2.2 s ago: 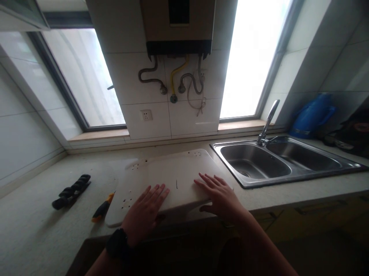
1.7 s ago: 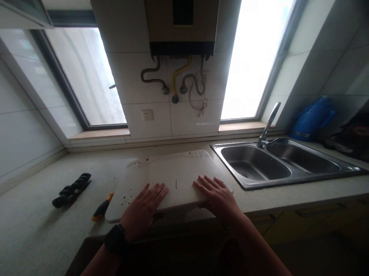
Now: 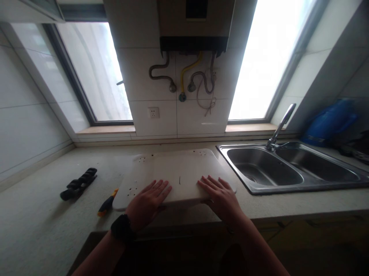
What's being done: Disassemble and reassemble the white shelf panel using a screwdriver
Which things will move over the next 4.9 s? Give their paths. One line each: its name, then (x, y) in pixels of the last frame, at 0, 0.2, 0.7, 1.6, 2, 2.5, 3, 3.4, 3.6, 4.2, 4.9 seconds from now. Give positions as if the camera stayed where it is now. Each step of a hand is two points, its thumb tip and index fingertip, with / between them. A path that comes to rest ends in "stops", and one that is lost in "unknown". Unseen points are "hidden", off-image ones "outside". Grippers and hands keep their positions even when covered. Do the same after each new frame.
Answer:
orange and black screwdriver: (109, 202) (109, 202) (114, 193) (95, 192) (152, 202) (192, 219) (196, 218) (195, 219) (195, 219) (211, 227) (208, 226)
small metal screw: hidden hidden hidden hidden hidden hidden hidden hidden hidden (83, 192) (138, 229)
left hand: (165, 206)/(173, 188) (165, 207)/(173, 188) (112, 200)/(115, 190) (89, 205)/(94, 208) (135, 231)/(142, 222) (134, 232)/(138, 215) (74, 207)/(69, 203) (81, 198)/(75, 201) (78, 198)/(74, 200) (82, 194)/(83, 192) (139, 233)/(136, 229)
right hand: (206, 198)/(199, 182) (206, 199)/(199, 182) (210, 201)/(201, 188) (210, 227)/(199, 222) (181, 251)/(162, 234) (190, 242)/(180, 236) (194, 247)/(186, 239) (194, 251)/(186, 238) (193, 245)/(186, 236) (216, 249)/(212, 227) (231, 222)/(209, 220)

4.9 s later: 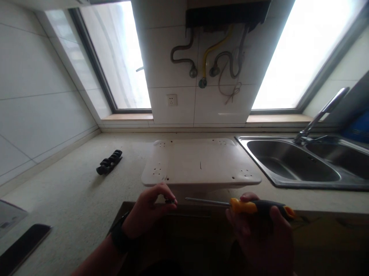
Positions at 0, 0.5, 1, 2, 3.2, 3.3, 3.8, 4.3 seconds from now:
orange and black screwdriver: (242, 206) (234, 211) (239, 206) (235, 201) (173, 157) (170, 156) (156, 153) (156, 154)
small metal screw: (172, 201) (174, 204) (164, 177) (167, 178) (164, 177) (165, 177) (161, 176) (161, 177)
left hand: (174, 204)/(171, 201) (177, 207)/(176, 204) (164, 177)/(166, 174) (159, 173)/(161, 171) (144, 177)/(152, 193) stops
right hand: (272, 204)/(245, 200) (260, 210)/(236, 206) (258, 204)/(240, 202) (251, 198)/(238, 195) (172, 150)/(178, 153) (166, 150)/(173, 149) (158, 142)/(148, 132) (155, 147)/(150, 139)

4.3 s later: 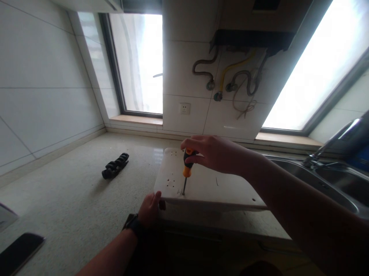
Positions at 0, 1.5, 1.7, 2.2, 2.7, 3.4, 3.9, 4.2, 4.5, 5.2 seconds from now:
orange and black screwdriver: (187, 169) (191, 174) (193, 172) (194, 174) (195, 174) (194, 175) (194, 174) (193, 174) (194, 174) (190, 170)
right hand: (187, 161)/(181, 151) (194, 168)/(195, 164) (198, 170)/(198, 161) (202, 171)/(198, 159) (205, 174)/(197, 162) (199, 174)/(208, 165) (197, 174)/(205, 163) (199, 175)/(195, 158) (194, 173)/(206, 162) (190, 163)/(192, 153)

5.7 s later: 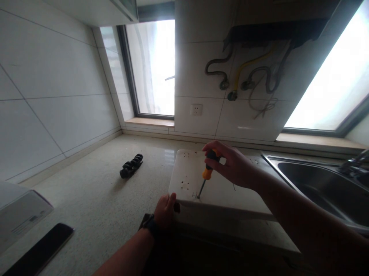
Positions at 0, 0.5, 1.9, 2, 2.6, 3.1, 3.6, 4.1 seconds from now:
right hand: (207, 162)/(204, 152) (203, 164)/(201, 148) (203, 164)/(197, 148) (205, 164)/(197, 147) (208, 164)/(197, 145) (207, 162)/(199, 143) (207, 155)/(203, 144) (206, 153)/(205, 143)

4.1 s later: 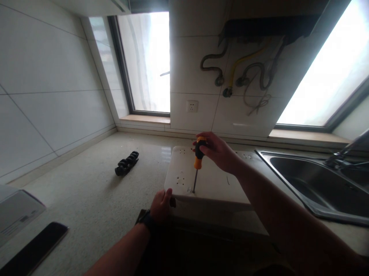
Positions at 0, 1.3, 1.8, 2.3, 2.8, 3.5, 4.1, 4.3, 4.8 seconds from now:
right hand: (199, 147)/(199, 138) (200, 147)/(194, 133) (200, 151)/(195, 136) (202, 148)/(196, 133) (200, 147)/(199, 137) (202, 151)/(198, 136) (200, 150)/(205, 141) (203, 147)/(209, 142) (200, 149)/(201, 134)

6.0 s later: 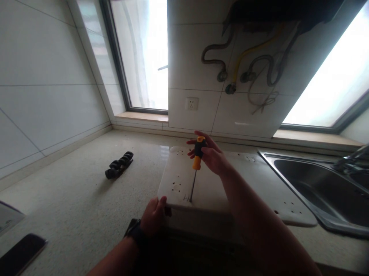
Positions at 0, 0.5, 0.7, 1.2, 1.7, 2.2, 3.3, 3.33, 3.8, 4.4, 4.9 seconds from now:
right hand: (200, 149)/(196, 134) (200, 150)/(197, 134) (203, 157)/(203, 138) (201, 157)/(204, 138) (200, 153)/(205, 139) (203, 151)/(200, 133) (205, 150)/(201, 135) (204, 151)/(201, 136) (204, 151)/(200, 137) (199, 153)/(199, 137) (195, 154)/(200, 139)

